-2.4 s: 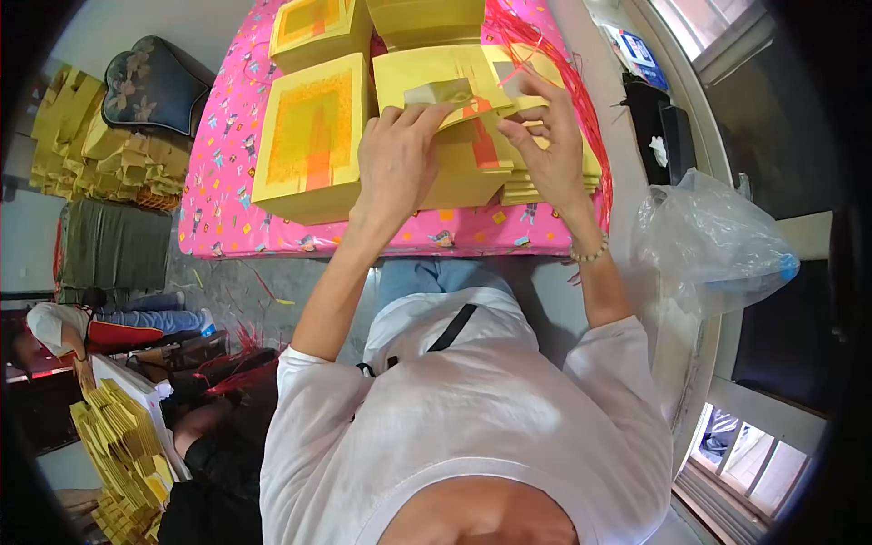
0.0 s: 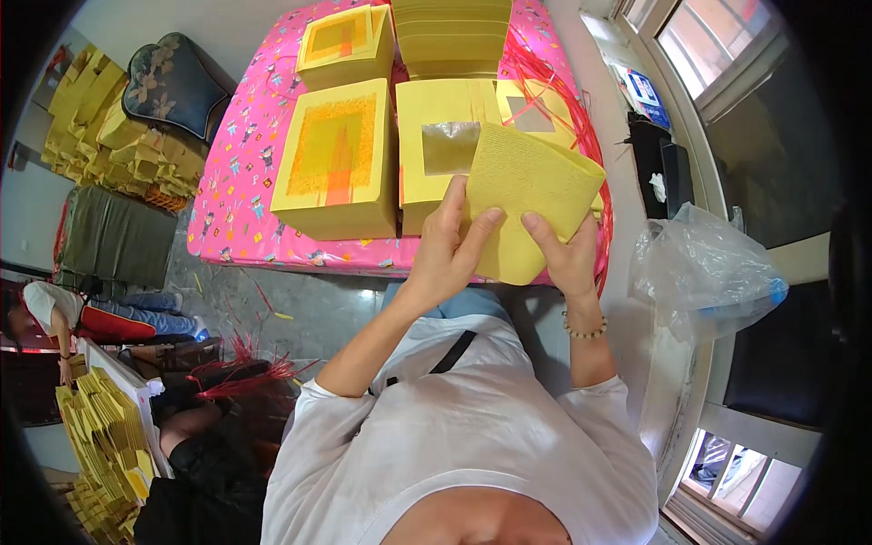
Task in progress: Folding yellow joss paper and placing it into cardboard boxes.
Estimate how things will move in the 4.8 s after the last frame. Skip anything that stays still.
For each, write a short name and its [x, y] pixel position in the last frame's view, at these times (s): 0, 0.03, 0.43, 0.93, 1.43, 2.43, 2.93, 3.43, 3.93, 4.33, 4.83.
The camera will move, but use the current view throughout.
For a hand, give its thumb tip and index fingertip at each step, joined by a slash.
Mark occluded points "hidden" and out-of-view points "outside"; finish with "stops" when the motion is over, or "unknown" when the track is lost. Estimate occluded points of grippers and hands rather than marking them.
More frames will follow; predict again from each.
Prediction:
yellow joss paper bundle with silver foil: [529, 199] [529, 200] [519, 197] [509, 188] [520, 195] [487, 203] [483, 195] [471, 183] [496, 211] [502, 230] [544, 206]
left hand: [497, 210]/[491, 183] [497, 210]/[491, 183] [502, 194]/[498, 168] [497, 169]/[495, 160] [500, 193]/[493, 164] [474, 189]/[472, 160] [470, 187]/[461, 154] [459, 175]/[453, 151] [483, 203]/[478, 171] [489, 221]/[489, 194] [513, 191]/[504, 156]
right hand: [526, 217]/[536, 183] [526, 217]/[537, 183] [526, 195]/[531, 172] [522, 174]/[516, 159] [532, 192]/[530, 171] [524, 200]/[517, 208] [510, 218]/[501, 214] [511, 234]/[501, 237] [538, 217]/[530, 219] [556, 210]/[550, 207] [587, 197]/[580, 190]

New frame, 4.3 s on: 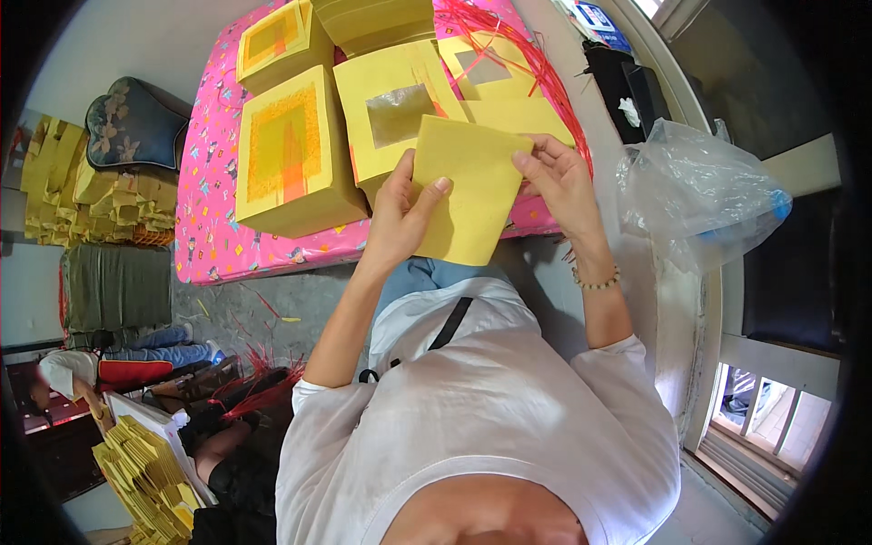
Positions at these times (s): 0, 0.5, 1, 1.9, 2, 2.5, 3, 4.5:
yellow joss paper bundle with silver foil: [466, 187] [507, 153] [525, 102] [516, 131] stops
left hand: [450, 181]/[445, 153] [466, 143]/[451, 111] [516, 202]/[524, 162] [503, 213]/[519, 174] [504, 214]/[519, 175] [517, 193]/[526, 155] [516, 194]/[531, 154] [441, 173]/[445, 149]
right hand: [520, 154]/[514, 153] [552, 136]/[545, 130] [571, 105]/[570, 100] [557, 128]/[561, 121] [556, 128]/[560, 121] [552, 126]/[565, 115] [488, 116]/[490, 107] [484, 148]/[479, 126]

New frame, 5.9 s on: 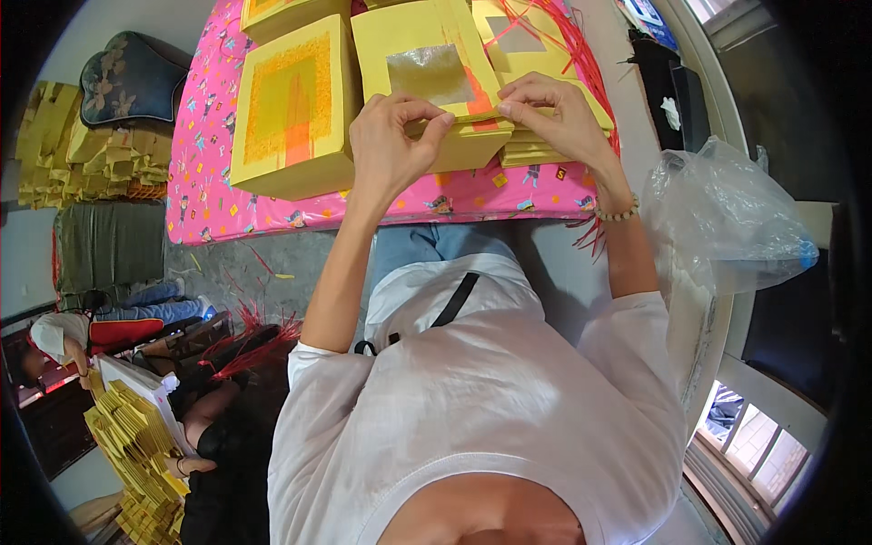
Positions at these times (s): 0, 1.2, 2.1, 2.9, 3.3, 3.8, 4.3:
yellow joss paper bundle with silver foil: [426, 74] [493, 81] [506, 77] [513, 86] [505, 86] [514, 97] [513, 111]
left hand: [447, 120]/[438, 119] [448, 100]/[454, 82] [477, 88]/[464, 49] [494, 82]/[485, 50] [483, 60]/[486, 49] [486, 92]/[479, 52] [482, 103]/[482, 73]
right hand: [507, 108]/[505, 105] [493, 131]/[497, 64] [523, 105]/[526, 56] [542, 79]/[535, 50] [537, 68]/[520, 53] [536, 93]/[540, 63] [542, 107]/[543, 74]

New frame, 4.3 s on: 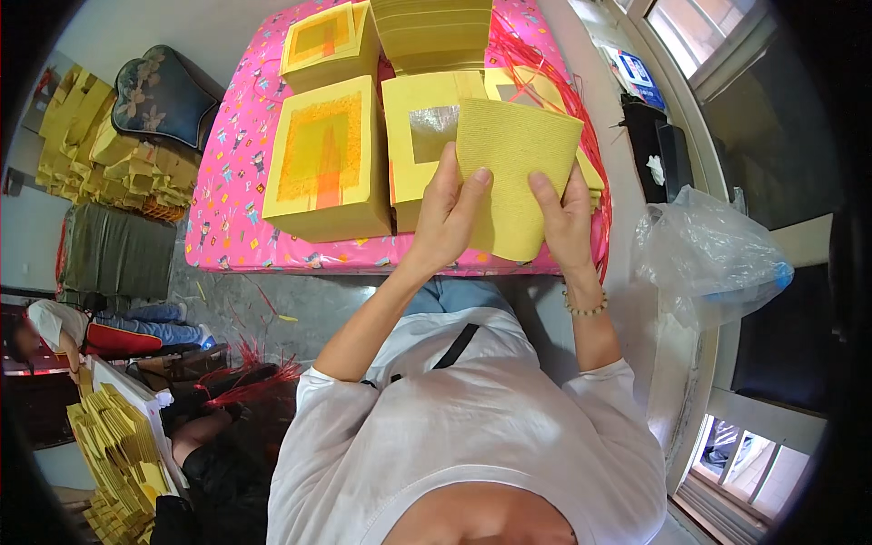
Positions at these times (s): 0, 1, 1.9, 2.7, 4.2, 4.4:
yellow joss paper bundle with silver foil: [514, 174] [511, 223] [487, 239] [473, 287] [551, 165] [552, 166]
left hand: [488, 168]/[489, 142] [482, 203]/[484, 179] [459, 224]/[458, 190] [445, 266]/[448, 240] [534, 238]/[550, 197] [536, 242]/[550, 203]
right hand: [537, 172]/[539, 142] [537, 208]/[526, 198] [502, 271]/[494, 262] [516, 269]/[510, 263] [587, 174]/[585, 172] [583, 178]/[583, 175]

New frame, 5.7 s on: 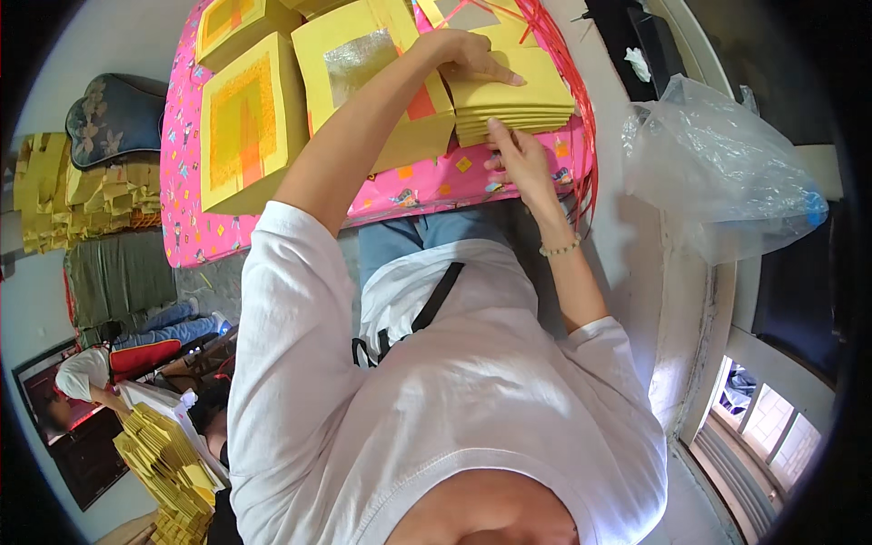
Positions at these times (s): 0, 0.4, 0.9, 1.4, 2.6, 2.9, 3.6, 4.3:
left hand: [522, 89]/[478, 54] [522, 89]/[479, 60] [522, 90]/[480, 61] [502, 67]/[478, 34] [255, 189]/[236, 166] [254, 186]/[246, 174] [250, 180]/[249, 174] [250, 180]/[244, 171]
right hand: [491, 123]/[489, 144] [500, 113]/[492, 137] [500, 107]/[491, 134] [517, 141]/[505, 148] [302, 153]/[303, 136] [287, 169]/[285, 150] [279, 157]/[294, 146] [273, 152]/[286, 142]

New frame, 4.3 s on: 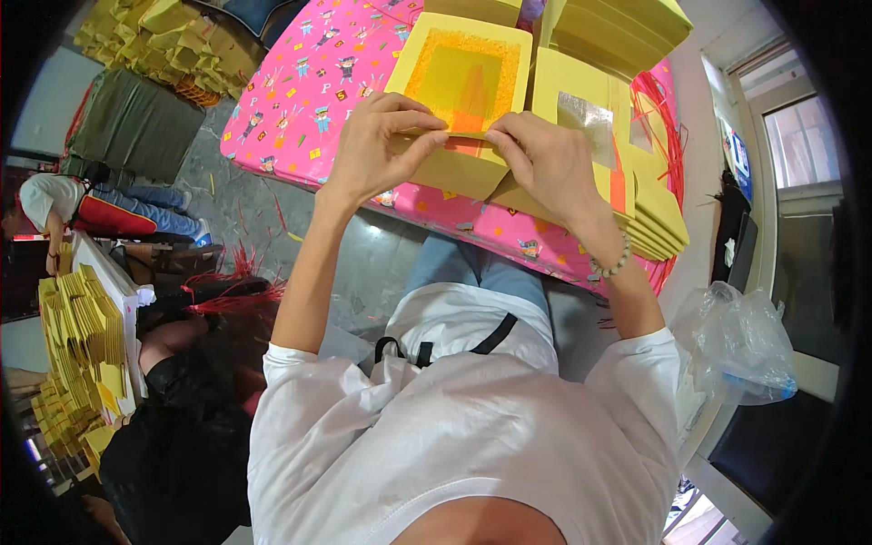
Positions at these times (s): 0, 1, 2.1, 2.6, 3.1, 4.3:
yellow joss paper bundle with gold and orange print: [462, 79] [504, 68] [496, 61] [502, 66] [518, 79] [532, 100]
left hand: [441, 139]/[435, 125] [478, 85]/[476, 63] [480, 80]/[466, 42] [488, 79]/[474, 41] [504, 65]/[498, 53] [509, 86]/[510, 60]
right hand: [494, 139]/[505, 138] [511, 118]/[521, 58] [526, 79]/[559, 7] [513, 92]/[535, 42] [535, 77]/[534, 53] [546, 113]/[551, 71]

